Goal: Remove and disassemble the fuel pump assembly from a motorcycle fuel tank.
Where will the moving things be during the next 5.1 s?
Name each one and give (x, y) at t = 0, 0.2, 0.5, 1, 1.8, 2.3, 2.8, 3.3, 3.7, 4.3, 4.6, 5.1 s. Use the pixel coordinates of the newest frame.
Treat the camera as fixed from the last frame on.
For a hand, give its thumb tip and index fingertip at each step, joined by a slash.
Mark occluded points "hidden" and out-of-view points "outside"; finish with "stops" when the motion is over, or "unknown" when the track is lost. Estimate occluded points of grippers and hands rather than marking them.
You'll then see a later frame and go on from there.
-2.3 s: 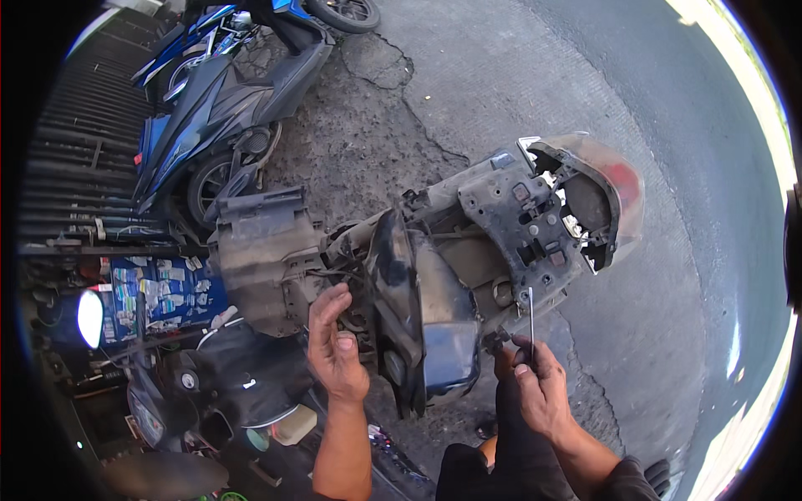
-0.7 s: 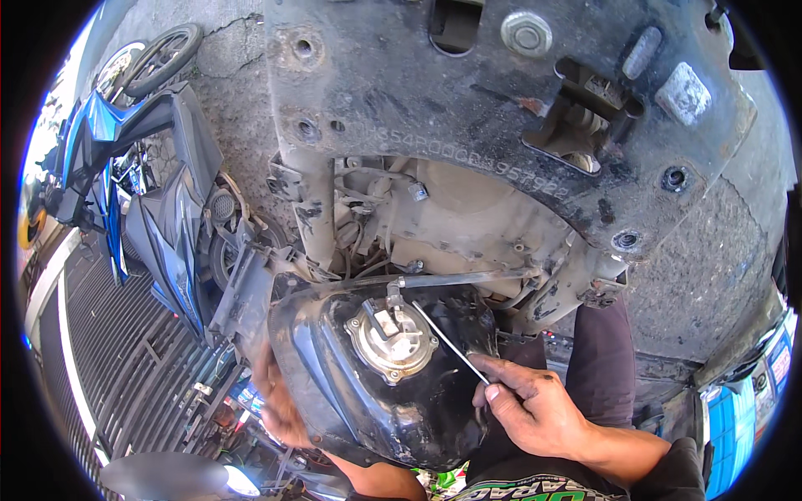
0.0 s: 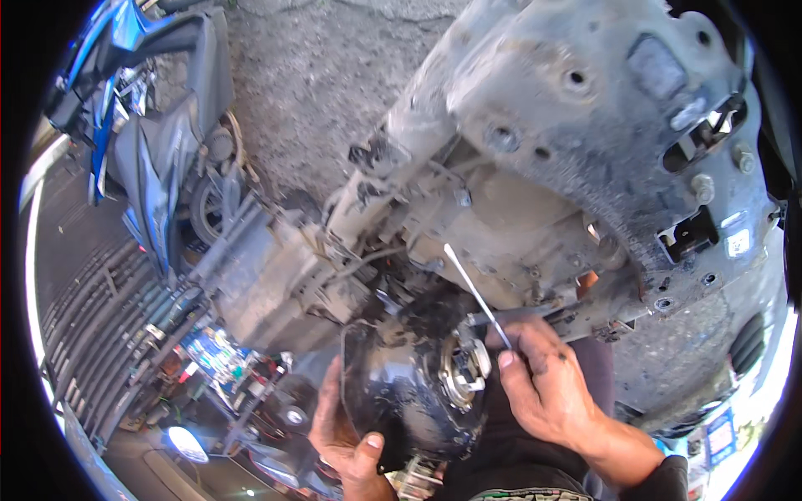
black metal fuel tank: (411, 382) (403, 382) (407, 377) (404, 373) (405, 380) (422, 383) (417, 385) (429, 383) (425, 381) (418, 379) stops
yellow-handled flat screwdriver: (499, 331) (492, 317) (534, 323) (492, 290) (462, 301) (559, 302) (540, 353) (446, 292) (432, 298) (442, 288) (443, 290) (462, 332)
left hand: (381, 438)/(334, 377) (380, 448)/(333, 407) (382, 448)/(352, 423) (378, 457)/(349, 437) (388, 461)/(364, 448) (421, 476)/(396, 471) (401, 481)/(384, 469) (423, 487)/(405, 481) (419, 486)/(400, 480) (410, 485)/(400, 480) (409, 480)/(397, 476) (408, 467)/(382, 460)
right hand: (503, 356)/(498, 340) (509, 346)/(496, 311) (553, 352)/(528, 307) (511, 313)/(502, 280) (445, 317)/(464, 332) (591, 321)/(580, 288) (520, 391)/(585, 327) (444, 172)/(425, 225) (395, 218)/(414, 242) (401, 223)/(419, 242) (408, 222)/(411, 249) (427, 331)/(477, 318)

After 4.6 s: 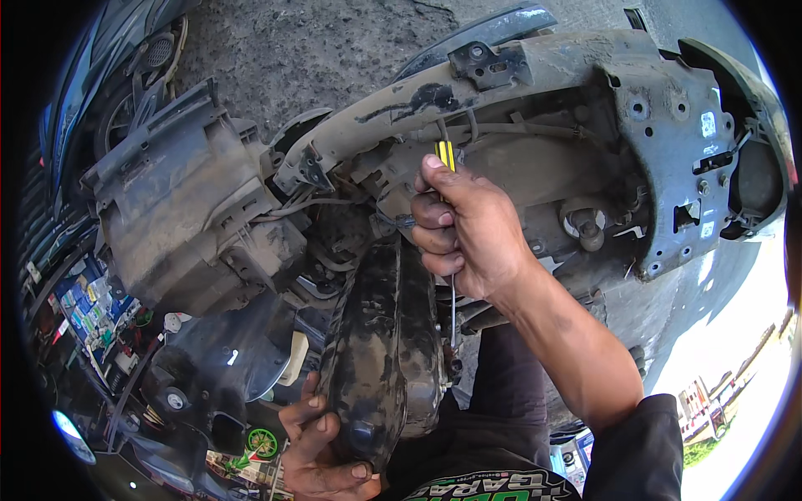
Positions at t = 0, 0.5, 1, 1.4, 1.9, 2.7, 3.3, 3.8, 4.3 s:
black metal fuel tank: (380, 351) (378, 350) (373, 345) (375, 337) (369, 332) (371, 332) (382, 338) (389, 345) (390, 339)
yellow-handled flat screwdriver: (450, 240) (467, 289) (439, 295) (438, 299) (423, 294) (477, 289) (448, 331) (452, 332) (458, 324)
left hand: (388, 481)/(376, 479) (373, 466)/(349, 461) (383, 428)/(335, 376) (377, 425)/(359, 392) (365, 423)/(344, 388) (361, 427)/(331, 387) (398, 446)/(402, 420) (424, 443)/(425, 430) (429, 443)/(424, 425)
right hand: (431, 157)/(422, 187) (437, 282)/(474, 279) (409, 288)/(430, 309) (415, 256)/(424, 295) (383, 280)/(426, 295) (491, 237)/(464, 277) (435, 348)/(452, 338) (448, 348)/(467, 339) (450, 337)/(473, 334)

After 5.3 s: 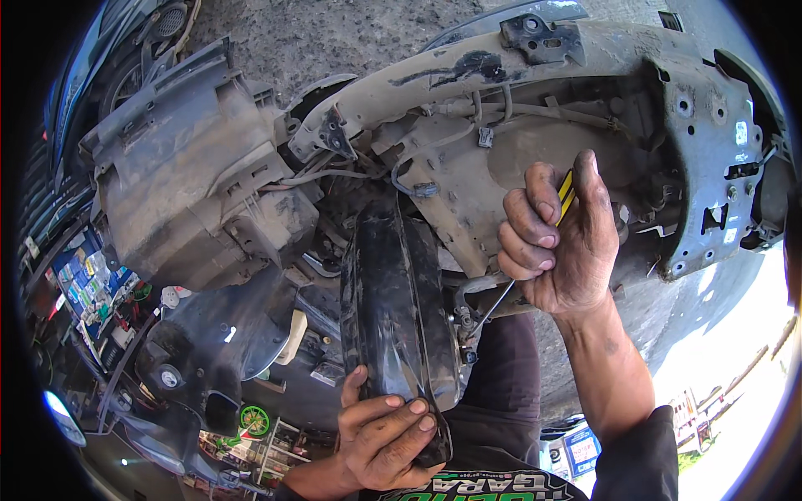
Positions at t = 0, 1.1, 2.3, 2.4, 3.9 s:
black metal fuel tank: (396, 319) (401, 323) (450, 360) stops
yellow-handled flat screwdriver: (529, 261) (511, 238) (563, 368) (561, 368) (496, 361)
grey fuel hose: (481, 283) hidden (491, 268) (490, 268) (504, 254)
left hand: (449, 452)/(433, 422) (459, 447)/(440, 411) (448, 282)/(442, 271) (447, 284)/(439, 272) (456, 276)/(437, 272)
right hand: (596, 149)/(557, 211) (460, 197)/(474, 219) (603, 387)/(570, 380) (599, 386)/(566, 380) (506, 374)/(502, 361)

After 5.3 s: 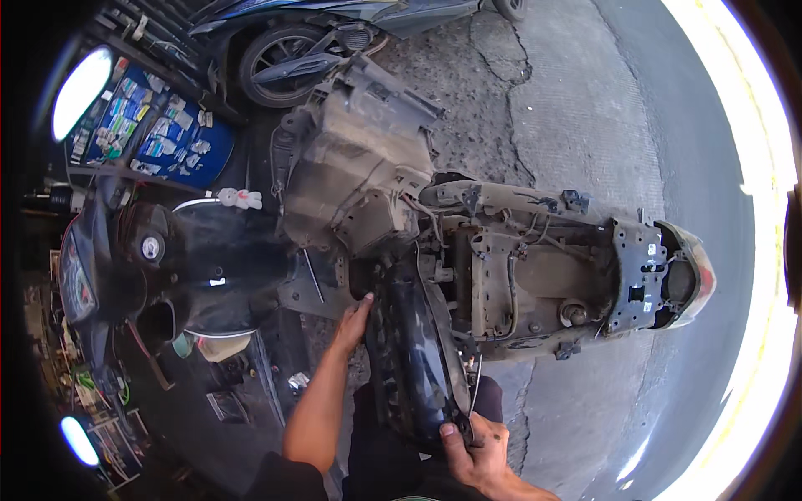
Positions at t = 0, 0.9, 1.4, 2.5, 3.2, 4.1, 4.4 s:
black metal fuel tank: (416, 353) (334, 459) outside (168, 467) (157, 391) (173, 365) (172, 363)
yellow-handled flat screwdriver: (474, 401) (317, 459) (262, 480) (162, 439) (181, 394) (201, 381) (198, 377)
left hand: (370, 297)/(376, 303) (334, 445)/(344, 438) outside (169, 476)/(181, 480) (142, 383)/(148, 386) (155, 363)/(154, 355) (158, 366)/(155, 359)
right hand: (446, 425)/(456, 430) (325, 470)/(341, 476) (261, 490)/(277, 488) (162, 440)/(166, 441) (175, 392)/(181, 396) (196, 378)/(198, 377) (193, 374)/(194, 373)

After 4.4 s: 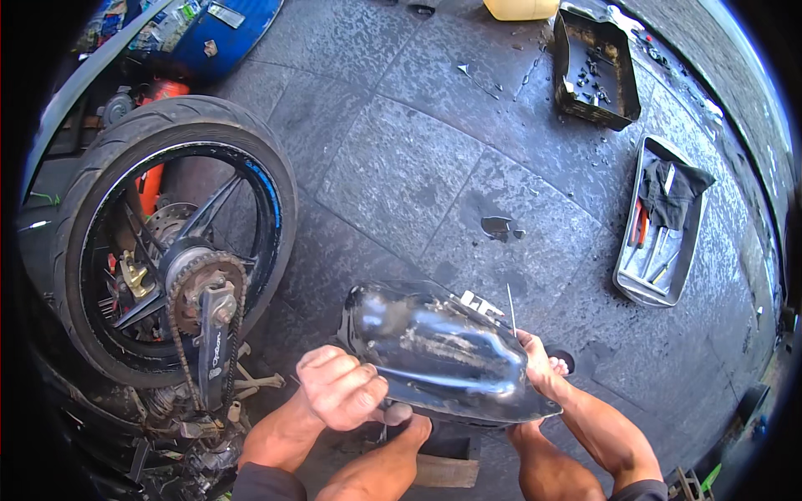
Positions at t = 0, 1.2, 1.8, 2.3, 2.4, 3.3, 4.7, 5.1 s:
black metal fuel tank: (439, 353) (423, 338) (433, 276) (453, 308) (425, 310) (390, 329) (377, 334) (378, 337)
yellow-handled flat screwdriver: (515, 331) (498, 353) (504, 317) (550, 377) (517, 401) (670, 277) stops
left hand: (410, 402)/(376, 383) (314, 370)/(328, 345) (356, 228)/(346, 238) (349, 225)/(363, 228) (343, 237)/(361, 228) (342, 312)/(337, 261) (325, 316)/(315, 282) (327, 321)/(316, 285)
right hand: (500, 343)/(496, 338) (483, 346)/(476, 323) (494, 318)/(501, 312) (546, 384)/(557, 378) (518, 406)/(532, 402) (646, 263)/(647, 269) (453, 373)/(458, 383) (448, 372)/(455, 385)

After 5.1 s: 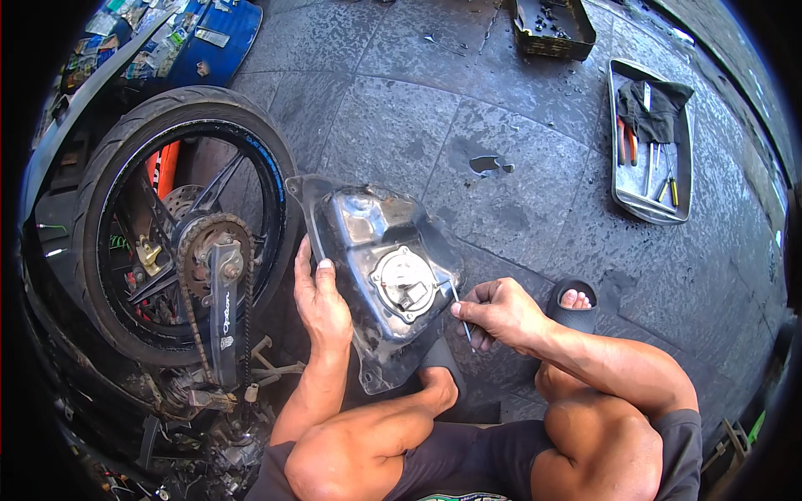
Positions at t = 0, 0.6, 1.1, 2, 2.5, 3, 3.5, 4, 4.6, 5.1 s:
black metal fuel tank: (378, 278) (382, 279) (378, 274) (381, 253) (388, 253) (386, 255) (381, 249) (391, 245) (379, 248) (380, 245)
metal hex key: (460, 309) (461, 304) (455, 284) (444, 261) (463, 318) (460, 324) (435, 280) (459, 254) (425, 236) (424, 234)
left hand: (325, 262)/(314, 234) (327, 263)/(315, 237) (324, 255)/(313, 230) (326, 227)/(320, 204) (336, 227)/(324, 203) (343, 229)/(328, 205) (340, 218)/(329, 196) (343, 222)/(333, 200) (334, 231)/(326, 206) (332, 227)/(325, 202)
right hand: (453, 304)/(463, 321) (462, 309)/(470, 315) (460, 292)/(473, 296) (461, 263)/(449, 247) (444, 282)/(452, 300) (440, 284)/(457, 309) (435, 286)/(447, 279) (442, 219)/(448, 234) (427, 232)/(438, 240) (424, 234)/(429, 231)

